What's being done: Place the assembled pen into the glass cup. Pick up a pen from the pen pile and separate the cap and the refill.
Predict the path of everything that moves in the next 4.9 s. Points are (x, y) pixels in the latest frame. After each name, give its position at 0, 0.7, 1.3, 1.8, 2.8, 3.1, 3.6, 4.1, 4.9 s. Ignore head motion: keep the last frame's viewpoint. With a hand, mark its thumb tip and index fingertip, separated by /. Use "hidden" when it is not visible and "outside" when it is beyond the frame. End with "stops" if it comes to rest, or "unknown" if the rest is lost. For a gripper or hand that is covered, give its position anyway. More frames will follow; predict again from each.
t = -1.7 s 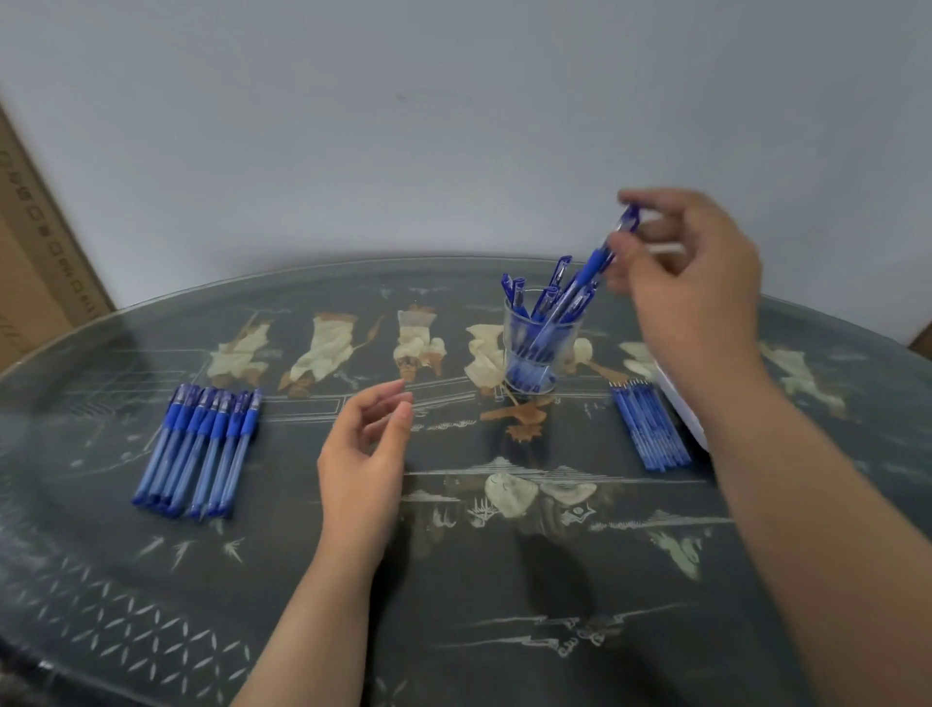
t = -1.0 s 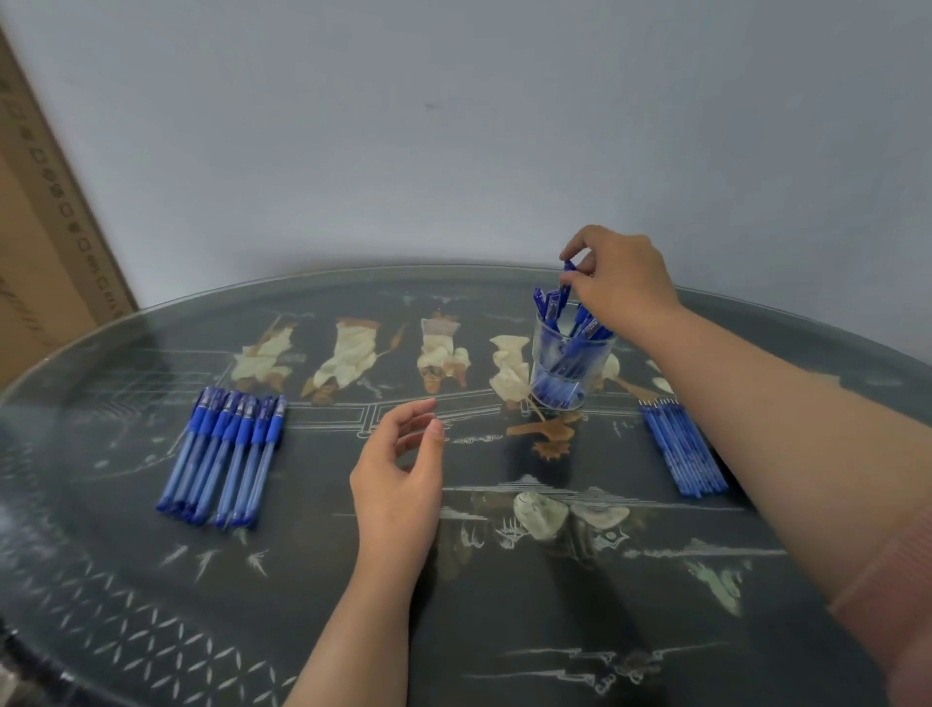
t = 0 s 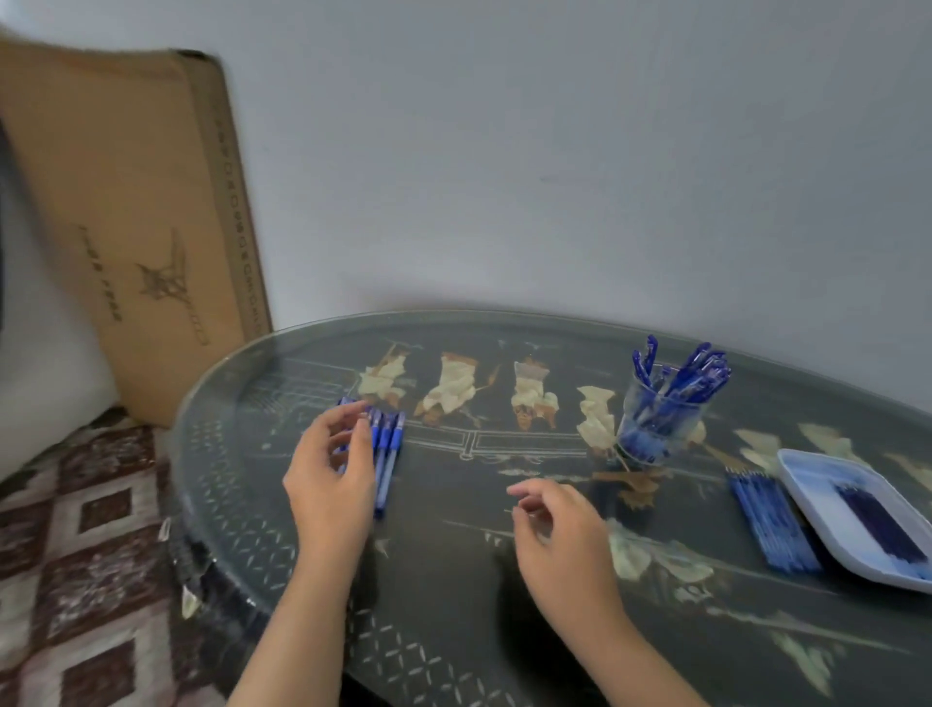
gel pen with blue grip and clear barrel: (390, 462) (390, 461) (468, 456) (658, 555) (663, 569) (659, 572) (656, 575) (697, 560) (674, 568)
clear pen cap with blue clip: (399, 423) (397, 425) (455, 419) (608, 519) (612, 557) (610, 563) (611, 566) (613, 550) (626, 574)
small metal pen tip cone: hidden hidden hidden hidden hidden hidden hidden (643, 535) (624, 550)
left hand: (361, 422)/(369, 412) (307, 421)/(311, 413) (298, 419)/(302, 411) (539, 491)/(539, 454) (615, 569)/(628, 556) (612, 565)/(623, 559) (605, 559)/(618, 560) (590, 529)/(600, 546) (619, 555)/(630, 556)
right hand: (517, 519)/(505, 504) (391, 456)/(399, 463) (476, 462)/(468, 453) (681, 578)/(658, 562) (677, 583)/(644, 550) (678, 593)/(642, 552) (695, 604)/(648, 556) (710, 589)/(682, 542) (681, 578)/(651, 543)

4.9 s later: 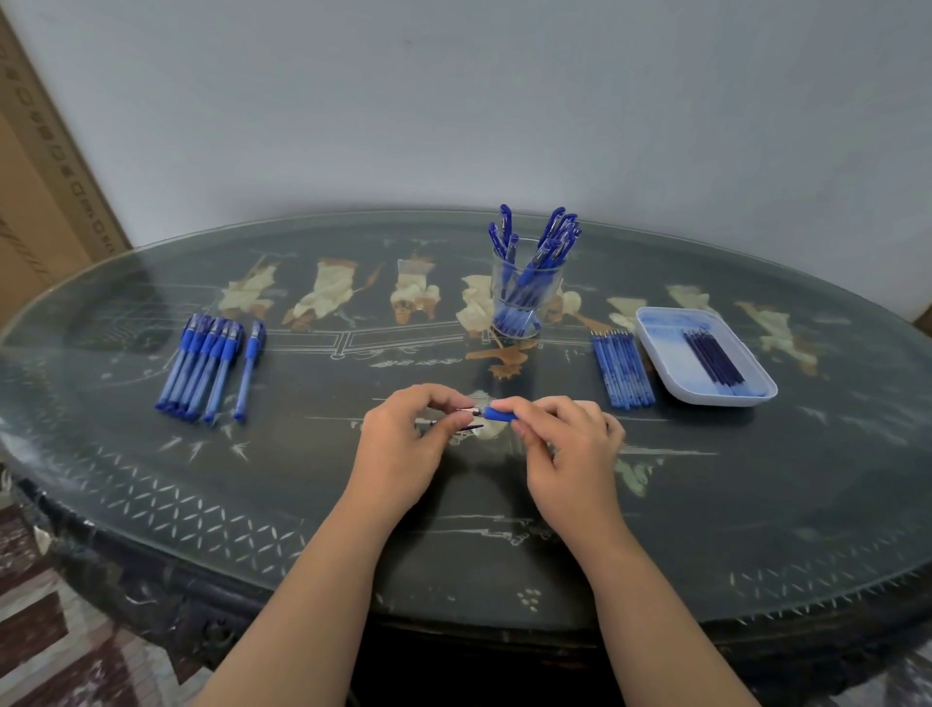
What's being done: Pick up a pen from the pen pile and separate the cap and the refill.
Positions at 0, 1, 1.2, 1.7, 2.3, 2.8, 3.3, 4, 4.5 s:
gel pen with blue grip and clear barrel: (515, 418) (518, 416) (517, 416) (516, 416) (516, 416) (517, 417) (521, 415) (522, 414) (537, 398)
small metal pen tip cone: (472, 411) (470, 408) (467, 408) (468, 407) (465, 408) (459, 406) (419, 420) (425, 424) (425, 428)
left hand: (467, 416)/(473, 415) (479, 420)/(467, 385) (469, 419)/(469, 408) (477, 417)/(470, 393) (470, 416)/(472, 405) (461, 413)/(466, 399) (419, 425)/(415, 415) (428, 430)/(429, 402) (427, 411)/(420, 375)
right hand: (525, 427)/(496, 401) (523, 428)/(497, 398) (523, 428)/(496, 399) (522, 427)/(496, 399) (522, 425)/(494, 399) (522, 424)/(494, 398) (526, 424)/(498, 395) (525, 423)/(501, 391) (530, 405)/(520, 378)

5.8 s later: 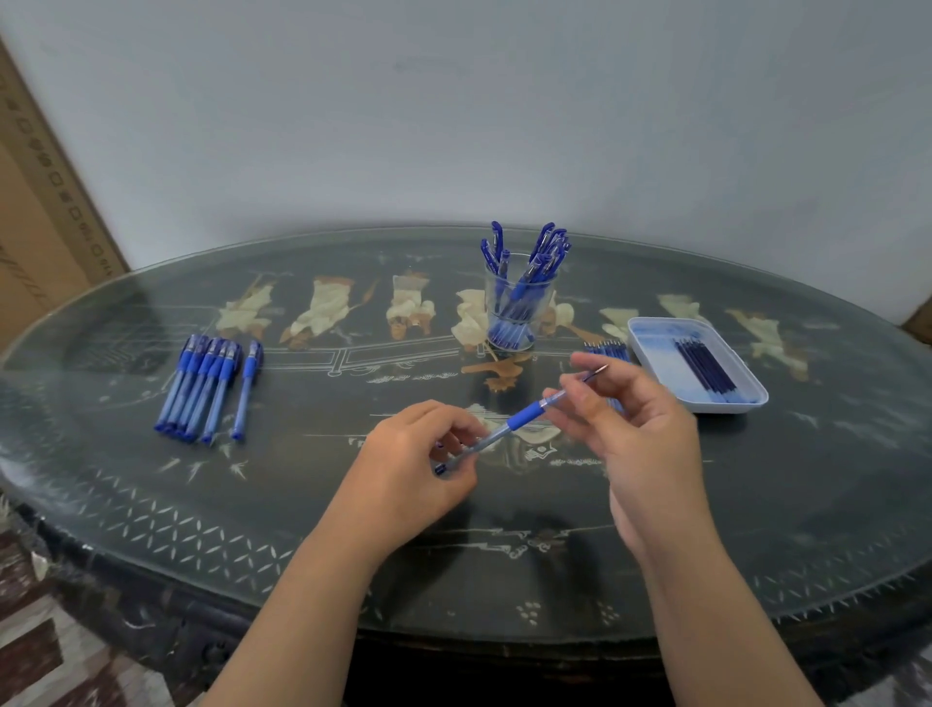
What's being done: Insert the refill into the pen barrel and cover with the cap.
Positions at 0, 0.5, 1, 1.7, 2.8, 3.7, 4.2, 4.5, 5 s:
gel pen with blue grip and clear barrel: (498, 434) (391, 341) (387, 354) (391, 355) (398, 356) (422, 363) stops
pale blue pen refill: (553, 399) (633, 296) (599, 370) (592, 380) (594, 381) hidden hidden hidden hidden
dark blue pen refill: hidden hidden hidden hidden hidden (690, 366) (690, 363) (691, 366) (654, 308)
left hand: (469, 465)/(488, 438) (403, 376)/(394, 357) (398, 382)/(388, 366) (401, 383)/(392, 367) (404, 387)/(396, 368) (424, 395)/(419, 375) stops
right hand: (569, 393)/(568, 370) (644, 266)/(651, 240) (586, 344)/(591, 325) (577, 358)/(584, 337) (635, 331)/(628, 322) (714, 385)/(703, 371) (716, 381)/(711, 371) (713, 379)/(710, 370) (664, 329)/(653, 323)

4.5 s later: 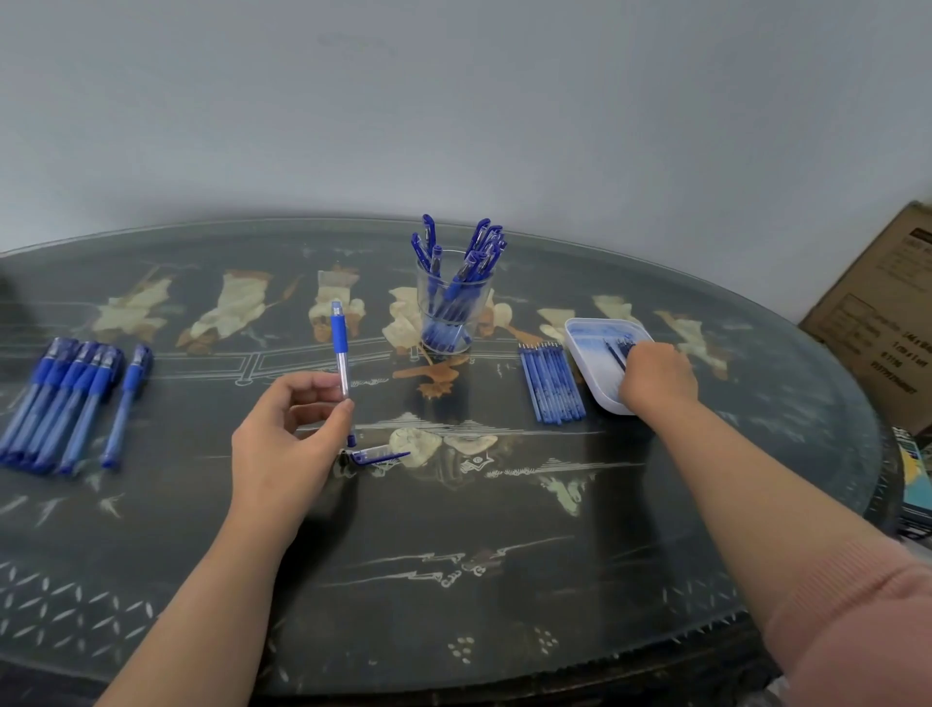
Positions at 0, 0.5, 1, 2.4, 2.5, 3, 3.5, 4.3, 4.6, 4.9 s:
gel pen with blue grip and clear barrel: (344, 373) (344, 372) (395, 402) (398, 406) (394, 399) (293, 357) (381, 390) (397, 398) stops
small metal pen tip cone: (344, 459) (344, 459) hidden hidden hidden (340, 458) (454, 325) (461, 334) (444, 343) (433, 347)
dark blue pen refill: (625, 367) (590, 310) (502, 297) (451, 327) (405, 383) (290, 341) (389, 379) (405, 391) hidden hidden
left hand: (347, 409)/(341, 388) (347, 409)/(341, 389) (381, 439)/(384, 415) (379, 439)/(387, 409) (374, 436)/(381, 404) (300, 395)/(291, 372) (361, 424)/(375, 398) (362, 432)/(386, 403) stops
right hand: (645, 380)/(642, 371) (600, 331)/(589, 326) (485, 323)/(479, 300) (435, 367)/(427, 348) (435, 371)/(427, 344) (336, 468)/(339, 446) (460, 332)/(458, 322) (463, 346)/(458, 333) (447, 355)/(442, 340) (434, 361)/(430, 346)

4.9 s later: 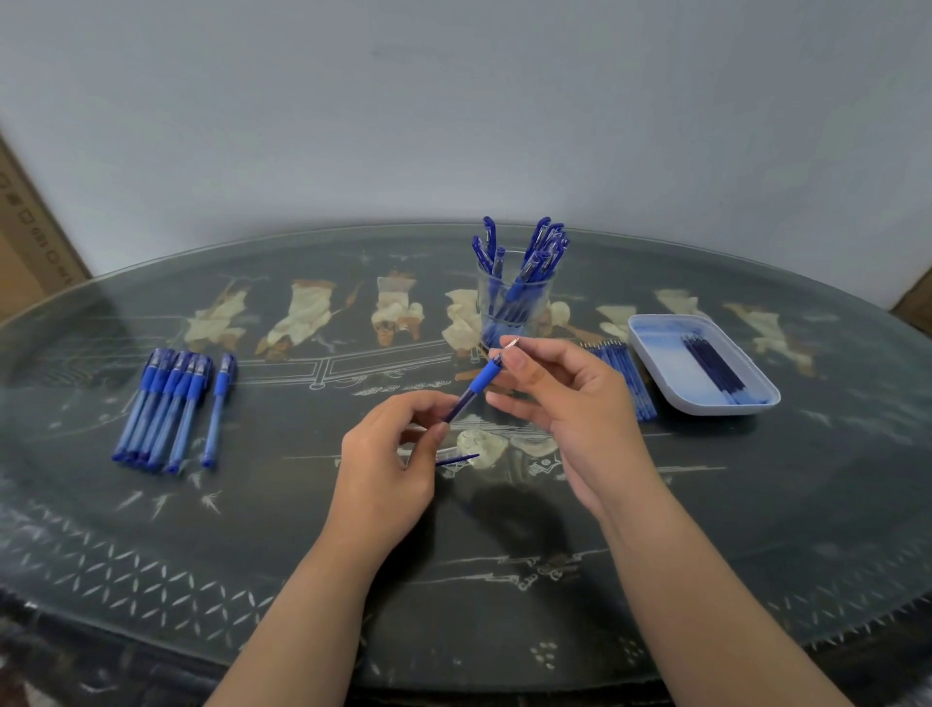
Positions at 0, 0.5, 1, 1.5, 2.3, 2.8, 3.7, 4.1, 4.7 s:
gel pen with blue grip and clear barrel: (465, 401) (466, 401) (466, 400) (466, 400) (462, 400) (412, 376) (471, 408) (480, 403) (470, 401)
clear pen cap with blue clip: (451, 458) (451, 458) (451, 458) (451, 458) (451, 458) (451, 458) (550, 330) (522, 346) (493, 348)
small metal pen tip cone: (507, 350) (505, 355) (508, 353) (504, 356) (507, 354) (431, 313) (506, 357) hidden hidden
left hand: (434, 433)/(453, 407) (435, 434)/(454, 407) (432, 435)/(454, 408) (432, 432)/(451, 406) (428, 430)/(451, 406) (399, 413)/(413, 390) (445, 445)/(466, 422) (452, 447)/(469, 427) (450, 446)/(460, 425)
right hand: (508, 363)/(501, 349) (516, 351)/(511, 325) (497, 360)/(499, 350) (504, 351)/(506, 328) (498, 363)/(489, 353) (471, 410)/(470, 368) (548, 337)/(550, 288) (521, 355)/(522, 316) (495, 369)/(488, 318)

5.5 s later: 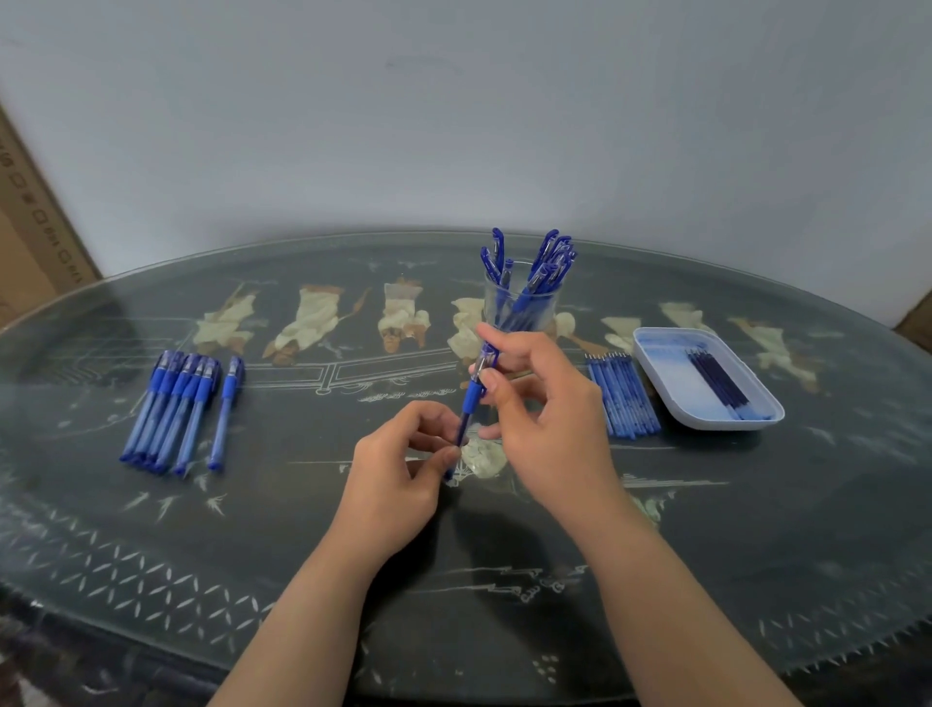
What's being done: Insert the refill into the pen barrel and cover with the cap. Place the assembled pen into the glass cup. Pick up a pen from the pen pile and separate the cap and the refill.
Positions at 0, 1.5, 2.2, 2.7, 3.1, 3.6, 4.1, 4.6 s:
gel pen with blue grip and clear barrel: (467, 413) (510, 285) hidden hidden hidden hidden hidden hidden
clear pen cap with blue clip: (485, 360) (511, 242) hidden hidden hidden hidden hidden hidden
blue capped gel pen: (226, 413) (226, 413) (226, 413) (226, 413) (236, 412) (261, 402) (506, 453) (526, 451)
left hand: (449, 458)/(458, 437) (364, 389)/(370, 379) (304, 387)/(306, 375) (57, 406)/(70, 398) (65, 404)/(85, 398) (58, 407)/(87, 401) (373, 426)/(375, 398) (476, 460)/(478, 432)
right hand: (485, 380)/(473, 329) (519, 241)/(517, 229) (512, 296)/(493, 262) (227, 444)/(238, 428) (232, 422)/(243, 403) (268, 411)/(263, 390) (544, 484)/(514, 459) (571, 464)/(541, 451)

